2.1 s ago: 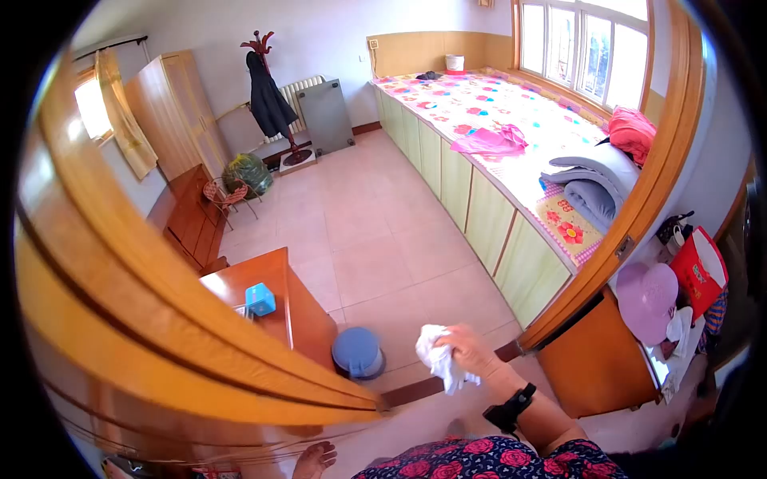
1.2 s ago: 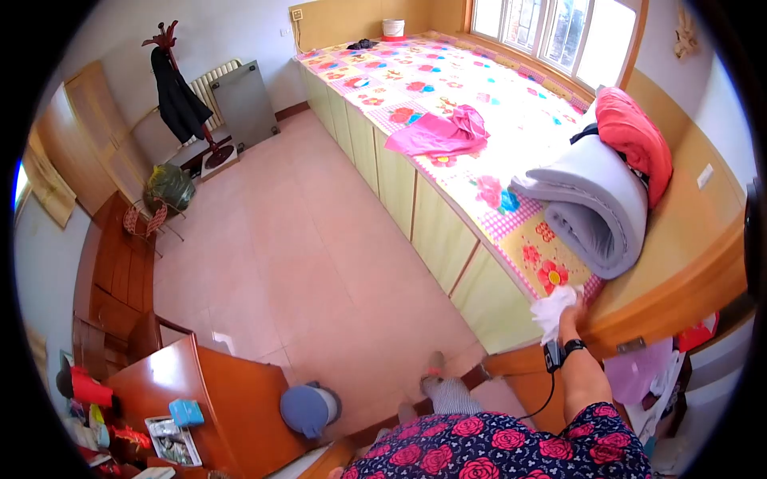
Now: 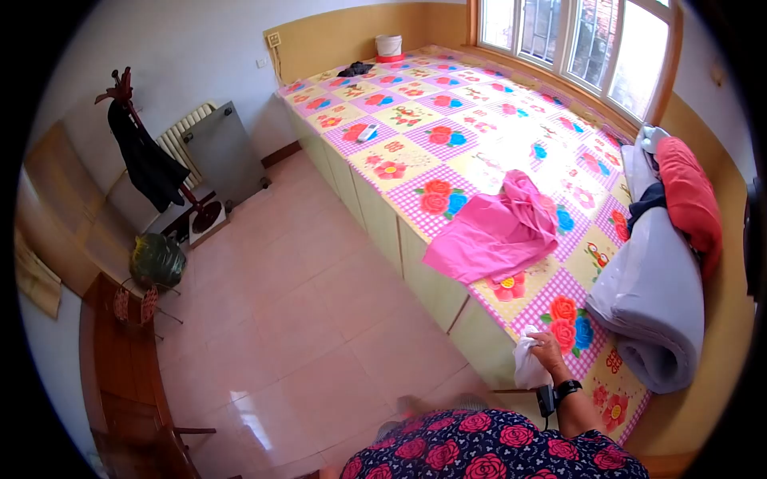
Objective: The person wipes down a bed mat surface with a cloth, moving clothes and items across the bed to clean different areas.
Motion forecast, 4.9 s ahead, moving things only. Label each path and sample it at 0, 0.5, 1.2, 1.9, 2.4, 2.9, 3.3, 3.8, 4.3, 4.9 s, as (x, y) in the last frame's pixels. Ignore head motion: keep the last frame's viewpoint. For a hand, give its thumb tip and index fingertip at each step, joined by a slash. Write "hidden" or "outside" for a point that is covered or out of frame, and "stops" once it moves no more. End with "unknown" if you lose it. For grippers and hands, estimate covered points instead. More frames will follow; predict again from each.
white cloth: (529, 360) (426, 249) (372, 181) (335, 145) (320, 117) (341, 112) (339, 110) (332, 99) (314, 89) (318, 80)
left hand: (333, 451)/(335, 451) (298, 394)/(301, 396) (276, 307)/(279, 315) (248, 224)/(248, 226) (246, 188)/(248, 192) (243, 158)/(245, 160) (261, 122)/(263, 124) (287, 96)/(290, 99) (309, 92)/(315, 88) (316, 83)/(319, 81)
right hand: (531, 348)/(529, 335) (438, 241)/(434, 225) (376, 171)/(377, 163) (340, 138)/(341, 133) (319, 117)/(316, 114) (342, 111)/(346, 105) (338, 110)/(343, 106) (329, 101)/(336, 96) stops

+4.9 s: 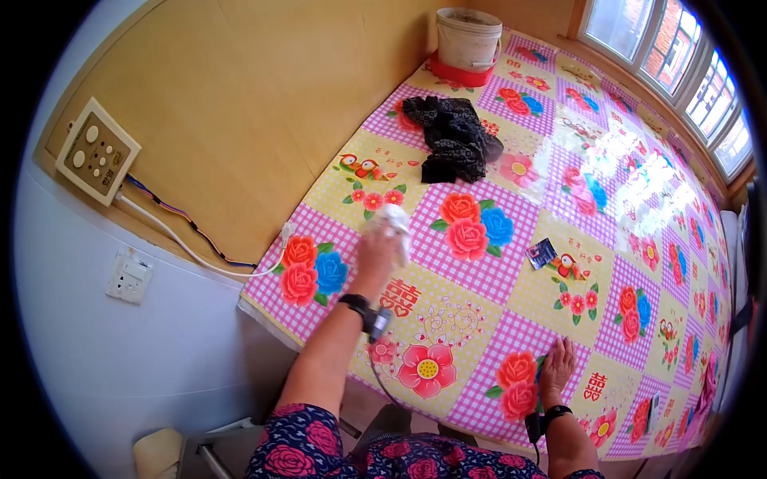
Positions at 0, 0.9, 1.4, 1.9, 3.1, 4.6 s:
white cloth: (391, 230) (445, 243) (541, 325) (540, 311) (619, 370) (628, 354)
left hand: (393, 248)/(398, 239) (436, 269)/(450, 255) (526, 349)/(542, 340) (520, 339)/(538, 326) (604, 381)/(614, 380) (617, 377)/(625, 367)
right hand: (553, 352)/(560, 341) (552, 353)/(560, 341) (553, 353)/(562, 343) (555, 358)/(565, 345) (631, 393)/(643, 389) (642, 430)/(650, 422)

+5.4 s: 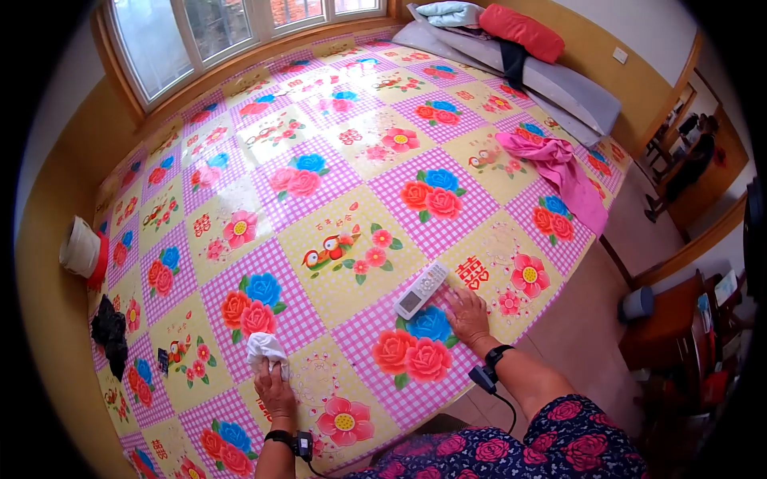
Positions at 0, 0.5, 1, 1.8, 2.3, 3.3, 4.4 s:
white cloth: (265, 352) (261, 353) (240, 393) (218, 413) (181, 402) (168, 402) (168, 402)
left hand: (282, 379)/(278, 366) (280, 372)/(276, 361) (262, 411)/(256, 404) (239, 420)/(229, 413) (195, 414)/(189, 405) (183, 415)/(177, 406) (184, 417)/(176, 406)
right hand: (447, 312)/(449, 295) (451, 310)/(451, 291) (452, 308)/(452, 290) (441, 312)/(447, 294) (392, 346)/(399, 333) stops

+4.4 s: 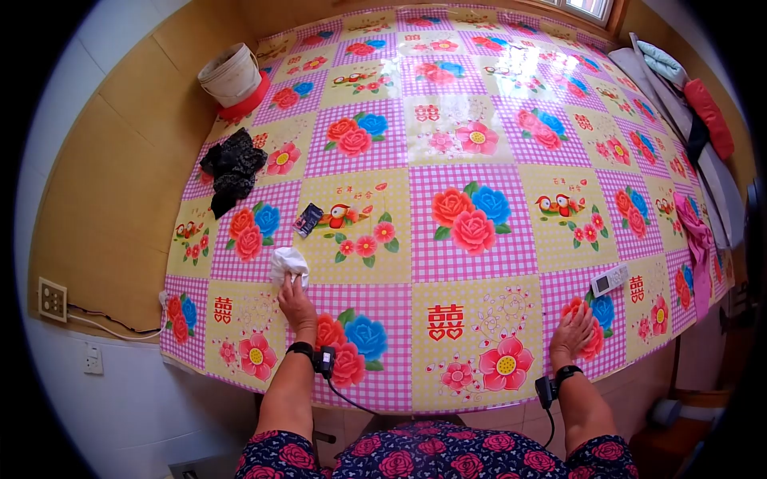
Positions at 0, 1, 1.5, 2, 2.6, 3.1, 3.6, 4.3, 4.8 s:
white cloth: (289, 266) (334, 271) (423, 286) (389, 273) (377, 241) (381, 240) (238, 336) (221, 338) (212, 313)
left hand: (298, 290)/(298, 275) (345, 300)/(345, 284) (411, 302)/(413, 290) (340, 226)/(338, 217) (414, 272)/(395, 244) (384, 276)/(377, 252) (266, 351)/(247, 341) (244, 350)/(226, 346) (234, 331)/(214, 322)
right hand: (571, 315)/(584, 304) (570, 314)/(583, 304) (571, 313)/(584, 305) (571, 313)/(584, 304) (571, 314)/(584, 304) (572, 314)/(585, 303) (572, 312)/(584, 302) (577, 307)/(586, 296) (442, 299)/(453, 281)

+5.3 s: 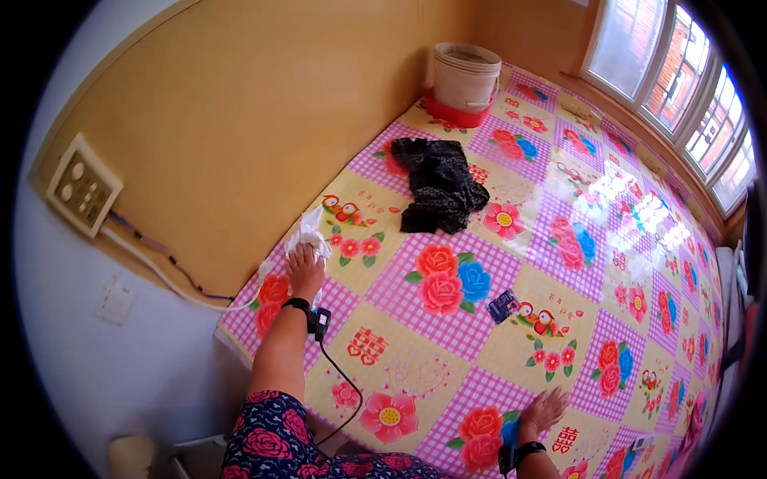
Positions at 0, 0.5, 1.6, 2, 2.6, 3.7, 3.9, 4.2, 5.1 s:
white cloth: (308, 237) (393, 184) (537, 252) (564, 330) (442, 289) (444, 287) (441, 285) (481, 277) (634, 393)
black patterned garment: (439, 183) (439, 186) (461, 172) stops
small dark packet: (502, 305) (502, 305) (502, 305) (502, 305) (436, 239) (423, 215) stops
left hand: (322, 260)/(307, 244) (398, 220)/(397, 199) (540, 276)/(547, 255) (553, 364)/(569, 346) (436, 326)/(437, 301) (429, 324)/(432, 300) (426, 323)/(429, 299) (487, 303)/(487, 281) (620, 405)/(631, 399)
right hand: (545, 395)/(561, 388) (544, 397)/(561, 390) (542, 396)/(559, 389) (542, 396)/(560, 389) (542, 396)/(562, 390) (601, 438)/(611, 438) stops

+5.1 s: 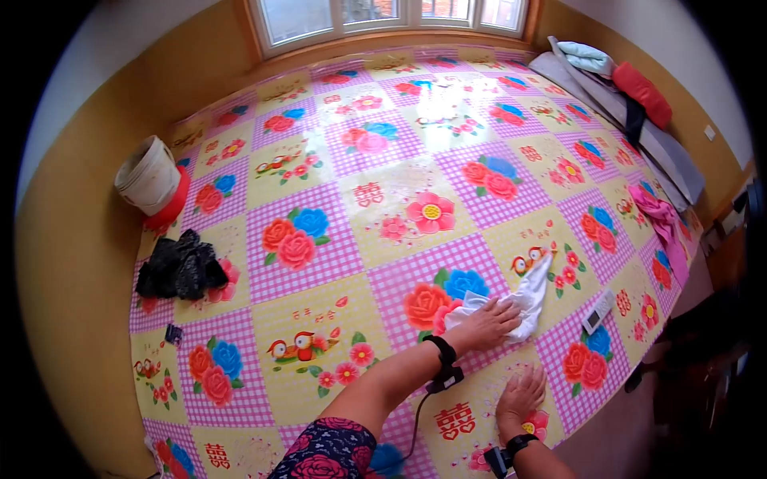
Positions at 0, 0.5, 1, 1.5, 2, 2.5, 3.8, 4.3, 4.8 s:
white cloth: (513, 304) (313, 212) (510, 232) (464, 352) (435, 372) (436, 374) (536, 267) (506, 192) (578, 266)
left hand: (504, 332)/(515, 312) (333, 228)/(317, 217) (515, 263)/(516, 243) (457, 398)/(467, 370) (436, 416)/(436, 391) (435, 414)/(437, 392) (543, 298)/(545, 271) (523, 206)/(514, 192) (578, 293)/(583, 276)
right hand: (515, 378)/(533, 366) (516, 378)/(533, 365) (515, 379)/(533, 365) (517, 377)/(534, 365) (517, 379)/(535, 366) (597, 360)/(604, 350) (617, 336)/(626, 328) stops

